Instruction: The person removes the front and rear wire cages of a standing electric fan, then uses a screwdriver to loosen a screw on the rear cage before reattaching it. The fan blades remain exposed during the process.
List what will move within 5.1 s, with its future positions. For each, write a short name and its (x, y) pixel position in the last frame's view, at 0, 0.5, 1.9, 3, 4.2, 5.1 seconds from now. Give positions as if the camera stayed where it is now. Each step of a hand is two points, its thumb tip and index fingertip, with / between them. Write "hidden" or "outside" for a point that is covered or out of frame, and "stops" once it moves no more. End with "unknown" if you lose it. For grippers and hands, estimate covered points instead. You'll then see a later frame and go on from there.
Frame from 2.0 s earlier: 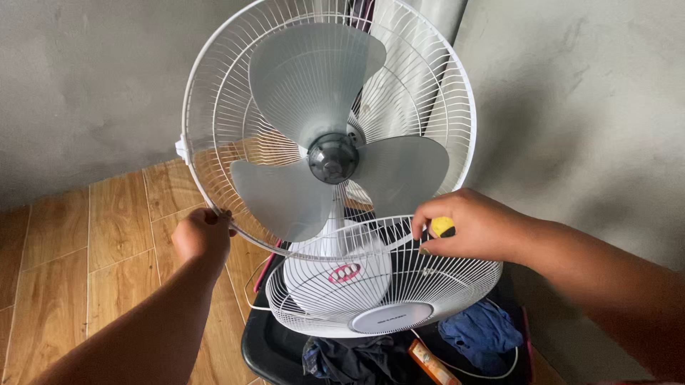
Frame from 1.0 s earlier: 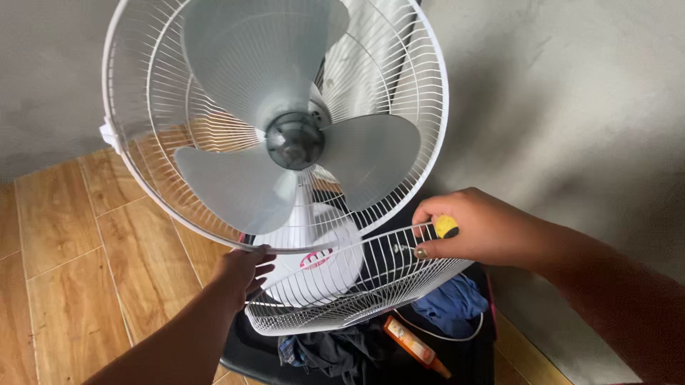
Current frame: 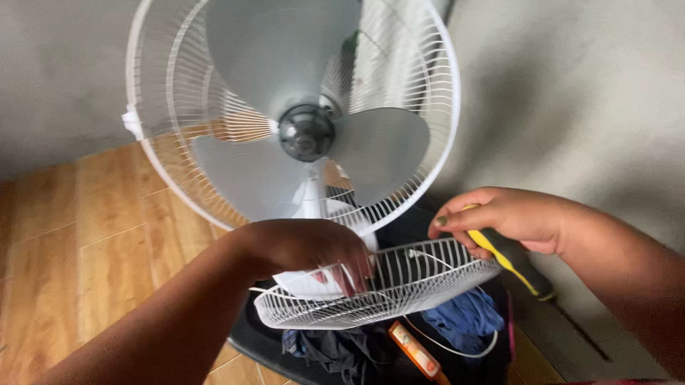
white wire front fan cage: (377, 287) (379, 288) (386, 295) (362, 301) (412, 296) (412, 296)
yellow and black screwdriver: (524, 273) (458, 224) (426, 221) (428, 241) (406, 210) hidden
left hand: (356, 257)/(357, 269) (300, 263)/(313, 262) (323, 274)/(331, 273) (297, 282)/(303, 277) (312, 243)/(320, 243) (318, 247)/(326, 254)
right hand: (443, 224)/(431, 239) (414, 211)/(411, 211) (400, 214)/(401, 207) (392, 215)/(399, 217) (384, 218)/(388, 214) (428, 160)/(438, 178)

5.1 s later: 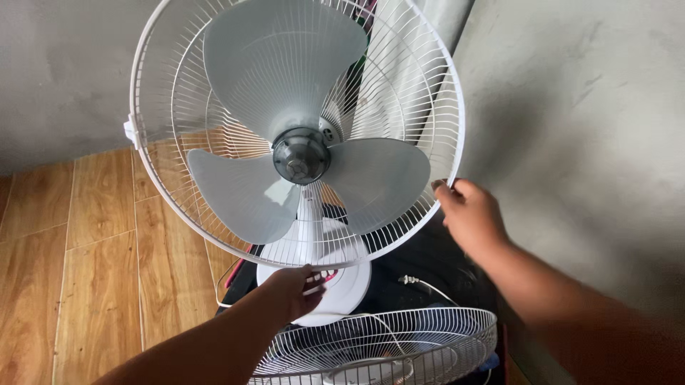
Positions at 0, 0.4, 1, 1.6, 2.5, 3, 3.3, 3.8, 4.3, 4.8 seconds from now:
yellow and black screwdriver: hidden hidden (472, 147) (474, 115) (514, 167) (526, 164) outside hidden hidden hidden
left hand: (314, 267)/(322, 274) (393, 209)/(410, 210) (395, 5)/outside (409, 27)/(391, 10) outside outside outside (159, 53)/(152, 51) (150, 93)/(148, 97) (158, 164)/(149, 172)
right hand: (435, 188)/(444, 207) (438, 188)/(449, 190) (448, 148)/(458, 152) (445, 120)/(459, 117) (445, 95)/(458, 83) (440, 97)/(459, 91) (373, 16)/outside outside outside outside

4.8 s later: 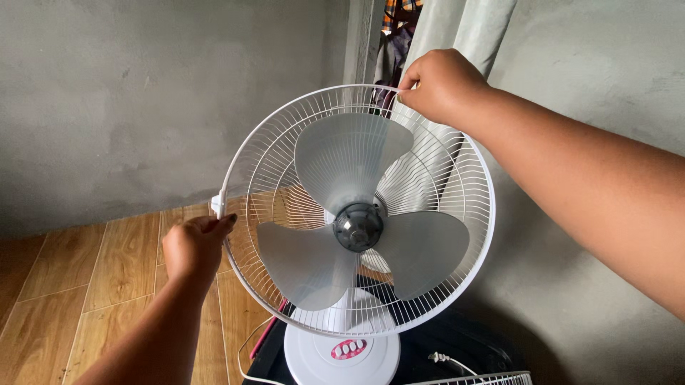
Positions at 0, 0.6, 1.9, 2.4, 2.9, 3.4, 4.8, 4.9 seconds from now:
yellow and black screwdriver: hidden hidden (521, 274) (503, 346) (510, 352) (526, 335) (523, 214) (530, 213)
left hand: (233, 218)/(221, 225) (234, 232)/(226, 236) (259, 285)/(255, 296) (294, 307)/(297, 315) (311, 315)/(312, 324) (369, 339)/(367, 355) (403, 81)/(388, 77) (404, 81)/(390, 78)
right hand: (402, 97)/(407, 93) (403, 98)/(405, 92) (439, 249)/(435, 247) (436, 316)/(442, 322) (436, 304)/(435, 314) (463, 313)/(463, 313) (477, 154)/(484, 163) (475, 153)/(489, 158)

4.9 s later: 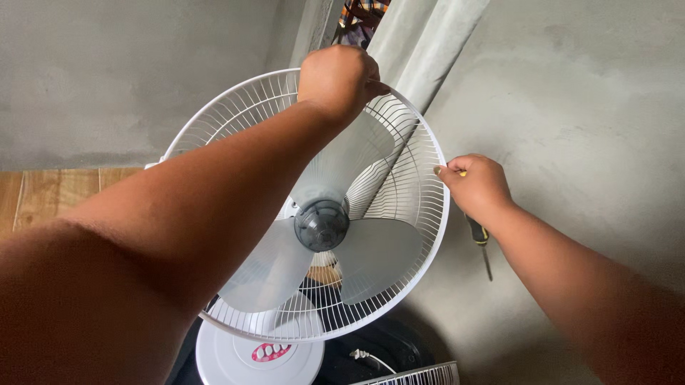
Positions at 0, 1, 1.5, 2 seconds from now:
white wire front fan cage: (412, 376) (412, 376) (412, 376) outside
yellow and black screwdriver: (477, 230) (479, 221) (487, 245) (458, 308)
left hand: (385, 90)/(371, 84) (478, 247)/(486, 247) (443, 342)/(416, 354) (397, 358)/(385, 360)
right hand: (437, 170)/(447, 176) (488, 153)/(483, 149) (484, 234)/(467, 242) (449, 331)/(435, 323)

